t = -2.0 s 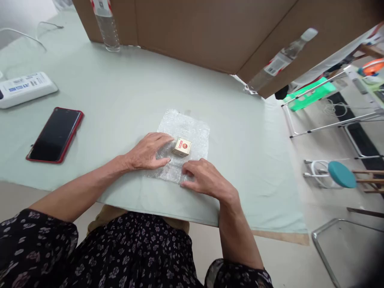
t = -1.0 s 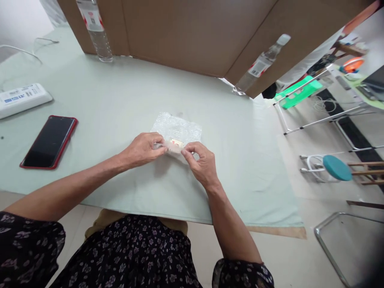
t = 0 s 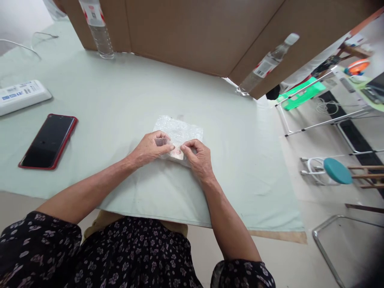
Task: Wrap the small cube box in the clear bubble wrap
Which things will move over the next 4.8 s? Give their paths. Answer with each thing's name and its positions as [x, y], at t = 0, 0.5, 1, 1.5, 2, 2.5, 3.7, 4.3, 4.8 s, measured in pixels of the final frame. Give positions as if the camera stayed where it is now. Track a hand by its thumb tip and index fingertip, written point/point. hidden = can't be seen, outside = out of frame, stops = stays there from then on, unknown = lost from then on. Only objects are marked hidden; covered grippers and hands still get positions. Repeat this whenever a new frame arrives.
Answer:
clear bubble wrap sheet: [178, 139] [177, 139] [175, 139] [175, 140] [184, 139] [183, 139] [185, 144] [184, 144] [180, 139]
left hand: [173, 148]/[169, 145] [170, 147]/[166, 148] [162, 144]/[155, 144] [161, 144]/[153, 143] [173, 148]/[170, 148] [175, 145]/[172, 147] [173, 152]/[179, 147] [174, 152]/[179, 150] [175, 152]/[179, 152]
right hand: [182, 146]/[184, 150] [180, 154]/[180, 154] [173, 156]/[173, 148] [174, 155]/[171, 148] [174, 156]/[172, 148] [173, 156]/[173, 152] [200, 144]/[202, 157] [192, 150]/[195, 156] [184, 150]/[181, 152]

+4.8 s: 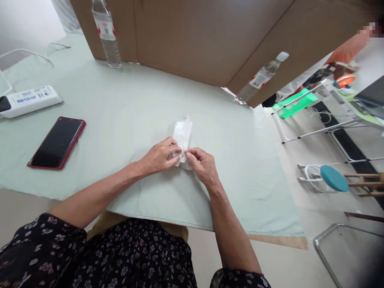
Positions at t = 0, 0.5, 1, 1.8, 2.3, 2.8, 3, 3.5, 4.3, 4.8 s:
left hand: [178, 155]/[181, 155] [177, 155]/[181, 155] [176, 155]/[179, 155] [176, 155]/[181, 154] [176, 155]/[182, 151] [178, 155]/[180, 155] [178, 156]/[181, 155] [178, 156]/[183, 146] [179, 158]/[182, 155] [184, 155]/[183, 149]
right hand: [186, 153]/[184, 155] [186, 160]/[182, 153] [188, 163]/[183, 154] [184, 161]/[180, 155] [183, 162]/[182, 152] [189, 153]/[190, 147] [185, 154]/[183, 152] [190, 157]/[189, 155] [186, 159]/[179, 158] [183, 166]/[180, 146]

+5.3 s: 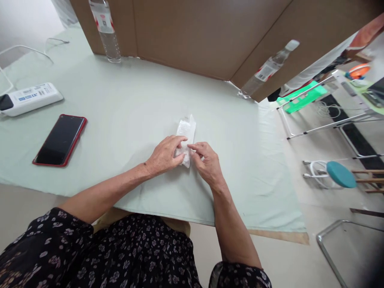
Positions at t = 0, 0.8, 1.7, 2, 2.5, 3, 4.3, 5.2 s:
clear bubble wrap sheet: [185, 141] hidden [183, 140] [182, 140] [180, 142] [180, 141] [182, 142] [185, 160]
right hand: [192, 152]/[186, 147] [149, 176]/[150, 152] [181, 162]/[181, 150] [183, 161]/[178, 150] [185, 160]/[179, 152] [185, 160]/[178, 152] [184, 159]/[179, 151] [185, 168]/[181, 157]

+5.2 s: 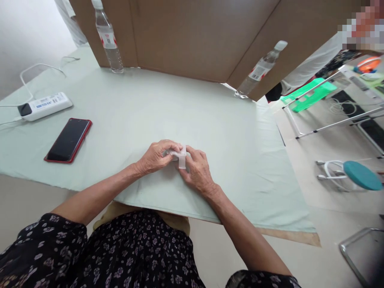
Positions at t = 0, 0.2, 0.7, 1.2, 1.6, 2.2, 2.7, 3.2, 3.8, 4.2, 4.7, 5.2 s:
clear bubble wrap sheet: [179, 155] [178, 155] [180, 156] [173, 157] [174, 148] [174, 153] [173, 152] [173, 154] [173, 160] [173, 159] [172, 156] [169, 155]
left hand: [173, 153]/[178, 153] [172, 156]/[179, 156] [172, 157]/[181, 158] [174, 152]/[175, 149] [175, 150]/[175, 133] [173, 157]/[181, 137] [173, 150]/[180, 137] [176, 151]/[178, 150] [176, 157]/[178, 156] [178, 152]/[177, 155] [177, 146]/[175, 153] [178, 145]/[171, 150]
right hand: [180, 164]/[176, 153] [184, 166]/[179, 158] [186, 157]/[178, 145] [174, 163]/[177, 155] [178, 152]/[180, 142] [177, 160]/[175, 149] [178, 160]/[179, 145] [176, 159]/[181, 153] [182, 152]/[180, 154] [181, 153]/[176, 154] [178, 155]/[175, 149] [171, 162]/[170, 151]

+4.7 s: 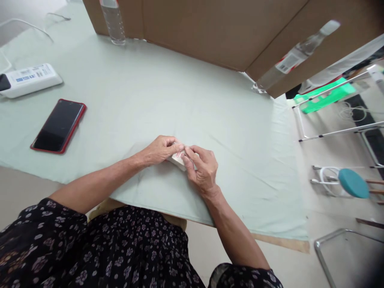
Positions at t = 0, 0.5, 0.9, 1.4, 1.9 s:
clear bubble wrap sheet: [179, 157] [176, 156] [175, 155] [171, 154] [172, 154]
left hand: [185, 146]/[181, 152] [187, 145]/[178, 149] [183, 145]/[178, 150] [172, 145]/[174, 151] [171, 145]/[171, 139]
right hand: [185, 156]/[182, 149] [177, 162]/[176, 151] [178, 161]/[176, 151] [175, 159]/[171, 152] [175, 165]/[187, 138]

